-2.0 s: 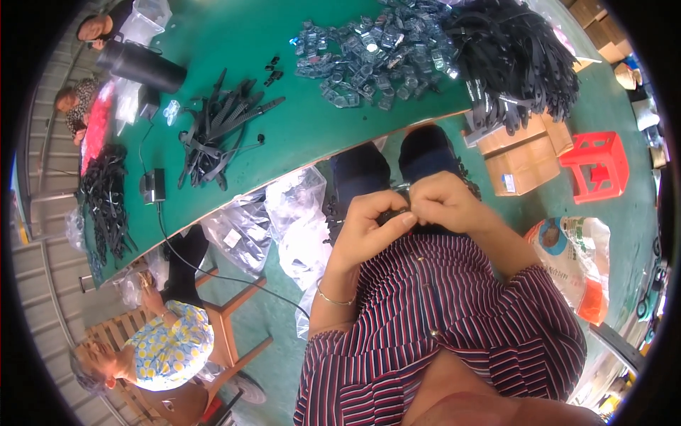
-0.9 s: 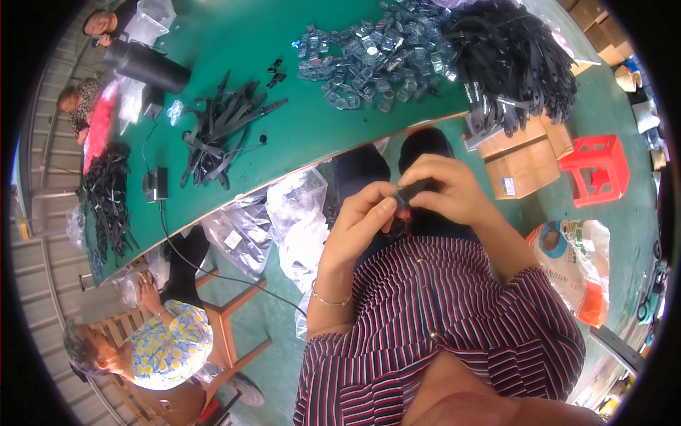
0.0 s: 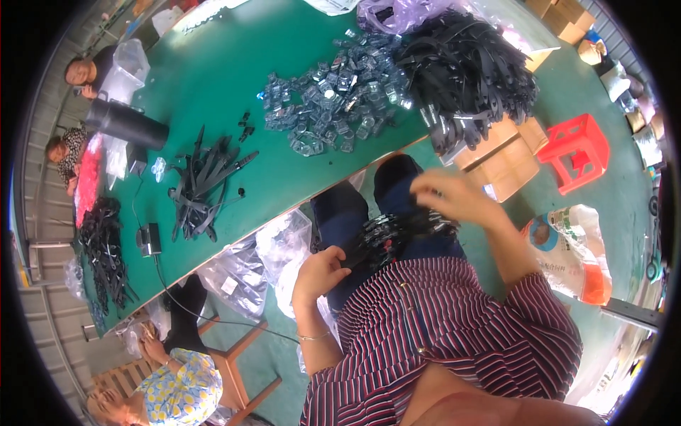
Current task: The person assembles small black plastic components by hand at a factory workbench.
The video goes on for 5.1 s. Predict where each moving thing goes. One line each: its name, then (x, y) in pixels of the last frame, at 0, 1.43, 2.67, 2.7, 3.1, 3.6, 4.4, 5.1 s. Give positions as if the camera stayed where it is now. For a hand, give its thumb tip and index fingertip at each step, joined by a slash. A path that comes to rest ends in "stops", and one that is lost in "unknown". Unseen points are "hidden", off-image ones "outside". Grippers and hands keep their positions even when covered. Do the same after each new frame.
black rubber strap: hidden (487, 34) (414, 164) (416, 162) (408, 188) (401, 189) (414, 219) (413, 193)
black ribbed rubber strap: hidden (185, 199) (383, 182) (386, 180) (376, 198) (380, 223) (381, 219) (378, 230)
clear plastic buckle: hidden hidden hidden hidden (347, 201) (362, 218) (372, 221) (366, 232)
left hand: (345, 271)/(340, 259) (169, 184)/(169, 179) (306, 157)/(305, 141) (306, 157)/(305, 142) (330, 196)/(344, 194) (343, 213)/(362, 215) (364, 223)/(363, 222) (357, 233)/(359, 233)
right hand: (426, 198)/(423, 186) outside (388, 176)/(372, 183) (391, 176)/(375, 182) (382, 194)/(378, 199) (380, 213)/(380, 220) (386, 212)/(389, 216) (378, 242)/(376, 225)

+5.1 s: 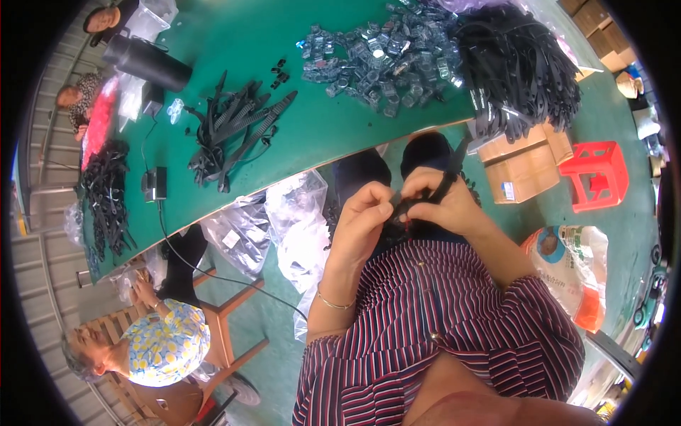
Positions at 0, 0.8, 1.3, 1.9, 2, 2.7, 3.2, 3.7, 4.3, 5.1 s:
black rubber strap: (451, 173) (452, 184) (437, 202) (442, 193) (448, 174) (424, 192) (413, 196) (413, 201) (418, 207) (416, 197)
black ribbed rubber strap: (410, 204) (418, 205) (401, 210) (406, 222) (392, 221) (383, 208) hidden hidden hidden hidden
clear plastic buckle: (397, 204) (409, 208) (409, 211) (408, 214) (408, 205) (355, 182) (375, 182) (397, 198) (405, 207) (399, 201)
left hand: (389, 203)/(389, 204) (406, 210)/(401, 203) (412, 217)/(402, 206) (393, 211)/(405, 225) (385, 198)/(406, 216) (353, 178)/(360, 172) (388, 187)/(390, 185) (383, 201)/(399, 211) (394, 209)/(407, 216) (388, 201)/(392, 197)
right hand: (407, 216)/(407, 199) (408, 222)/(402, 205) (410, 203)/(417, 211) (421, 206)/(423, 218) (416, 194)/(412, 198) (402, 200)/(396, 198) (410, 199)/(406, 184) (411, 188)/(407, 193) (409, 193)/(407, 201) (408, 208)/(403, 192)

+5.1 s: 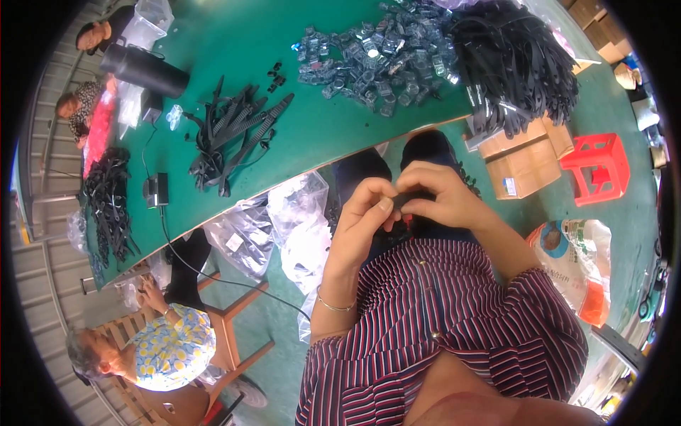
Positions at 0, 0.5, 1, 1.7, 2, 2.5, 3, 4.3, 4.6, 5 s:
black rubber strap: (415, 196) (416, 196) (410, 202) (416, 227) (423, 203) (433, 194) (444, 211) hidden hidden hidden
clear plastic buckle: (398, 200) (399, 202) (400, 205) (402, 210) (402, 212) (412, 203) hidden hidden hidden hidden
black rubber strap: hidden hidden hidden hidden hidden hidden hidden outside hidden (458, 115)
left hand: (387, 201)/(392, 196) (389, 200)/(392, 205) (402, 210)/(401, 210) (394, 224)/(403, 240) (388, 201)/(409, 212) (407, 211)/(415, 209) (369, 250)/(373, 231) (259, 138)/(252, 139) (262, 130)/(257, 132) (291, 129)/(285, 131)
right hand: (408, 207)/(403, 191) (407, 209)/(401, 194) (412, 198)/(417, 199) (429, 216)/(437, 230) (412, 220)/(408, 198) (426, 210)/(423, 190) (451, 218)/(449, 207) (514, 6)/(505, 0) unknown

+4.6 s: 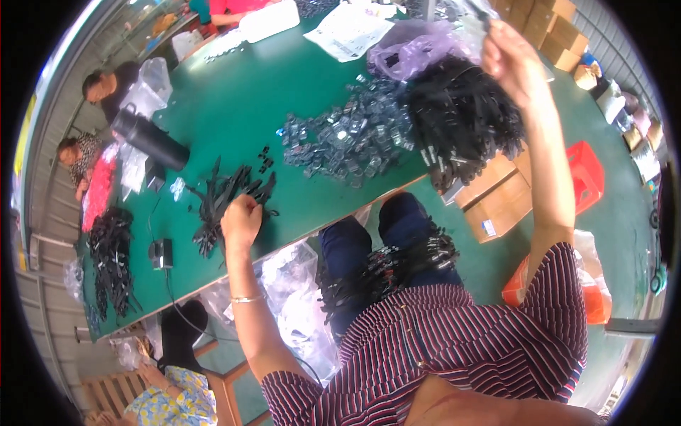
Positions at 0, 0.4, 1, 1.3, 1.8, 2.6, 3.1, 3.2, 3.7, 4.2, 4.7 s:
black rubber strap: (482, 19) (407, 178) (433, 184) (434, 191) (417, 228) (417, 243) (415, 232) (421, 225) (416, 237) (406, 251) (404, 244)
black ribbed rubber strap: hidden (279, 183) (399, 188) (403, 199) (383, 231) (390, 243) (387, 246) (388, 248) (384, 255) (388, 250) (373, 260)
clear plastic buckle: hidden hidden hidden (310, 181) (369, 234) (374, 246) (377, 247) (378, 249) (378, 257) (381, 255) (368, 252)
left hand: (256, 206)/(251, 207) (280, 205)/(276, 207) (315, 172)/(309, 166) (307, 188)/(301, 180) (358, 236)/(373, 231) (359, 245)/(374, 244) (372, 250)/(372, 245) (371, 251)/(374, 246) (369, 259)/(370, 260) (373, 259)/(385, 256) (383, 259)/(381, 258)
right hand: (495, 33)/(487, 35) (400, 178)/(379, 188) (408, 189)/(400, 196) (409, 197)/(401, 205) (392, 231)/(380, 224) (390, 252)/(382, 238) (394, 236)/(393, 244) (392, 236)/(389, 242) (386, 260)/(380, 248) (386, 260)/(380, 245) (387, 247)/(395, 252)

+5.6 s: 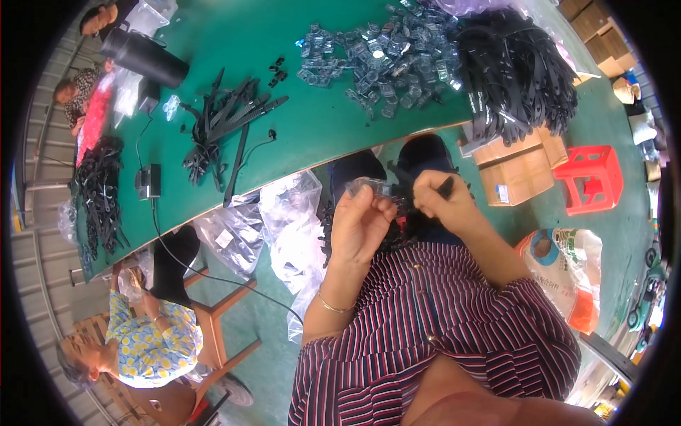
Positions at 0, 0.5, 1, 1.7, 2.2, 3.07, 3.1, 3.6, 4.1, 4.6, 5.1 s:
black rubber strap: (444, 189) (423, 197) (420, 202) (426, 193) (423, 197) (420, 200) (421, 200) (406, 207) (415, 230) (425, 199) (470, 204)
black ribbed rubber strap: (398, 200) hidden hidden hidden hidden hidden hidden hidden hidden hidden (381, 226)
clear plastic buckle: (367, 187) (389, 185) (406, 195) (400, 195) (404, 199) hidden hidden hidden hidden (406, 205) (425, 211)
left hand: (362, 187)/(370, 183) (402, 192)/(401, 189) (392, 196)/(398, 217) (399, 199)/(401, 197) (395, 201)/(400, 190) (397, 207)/(391, 210) (398, 207)/(392, 210) (408, 212)/(396, 198) (400, 232)/(402, 239) (400, 210)/(407, 215) (377, 245)/(378, 221)
right hand: (417, 189)/(417, 201) (412, 204)/(411, 192) (417, 188)/(413, 192) (417, 191)/(415, 187) (413, 207)/(413, 194) (410, 217)/(406, 197) (410, 217)/(406, 196) (415, 199)/(419, 199) (426, 221)/(432, 234) (419, 218)/(414, 195) (459, 216)/(462, 197)

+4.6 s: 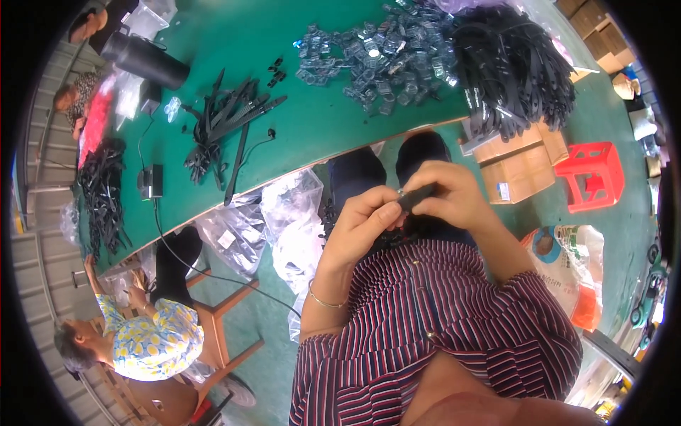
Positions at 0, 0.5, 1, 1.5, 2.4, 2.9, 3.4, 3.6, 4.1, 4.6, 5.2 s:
black rubber strap: (421, 194) (467, 199) hidden hidden hidden hidden hidden hidden hidden hidden hidden
clear plastic buckle: (403, 200) (423, 206) hidden hidden hidden hidden hidden hidden hidden hidden hidden
black rubber strap: hidden hidden hidden hidden outside (566, 24) (503, 124) (408, 146) (430, 157) (487, 135) (469, 143)
black ribbed rubber strap: hidden hidden hidden hidden (214, 101) (191, 63) (298, 151) (393, 146) (423, 163) (463, 147) (442, 161)
left hand: (397, 205)/(404, 211) (375, 241)/(376, 217) (360, 241)/(357, 222) (284, 171)/(276, 164) (235, 110)/(233, 109) (186, 75)/(193, 74) (266, 107)/(281, 100) (369, 128)/(390, 126) (423, 178)/(430, 164) (364, 113)/(369, 96) (399, 158)/(403, 151)
right hand: (416, 213)/(410, 190) (457, 211)/(459, 192) (484, 101)/(485, 93) (489, 7)/(487, 6) outside (560, 9)/outside (482, 115)/(464, 88) (419, 191)/(406, 183) (435, 157)/(416, 158) (473, 140)/(452, 142) (446, 152)/(434, 152)

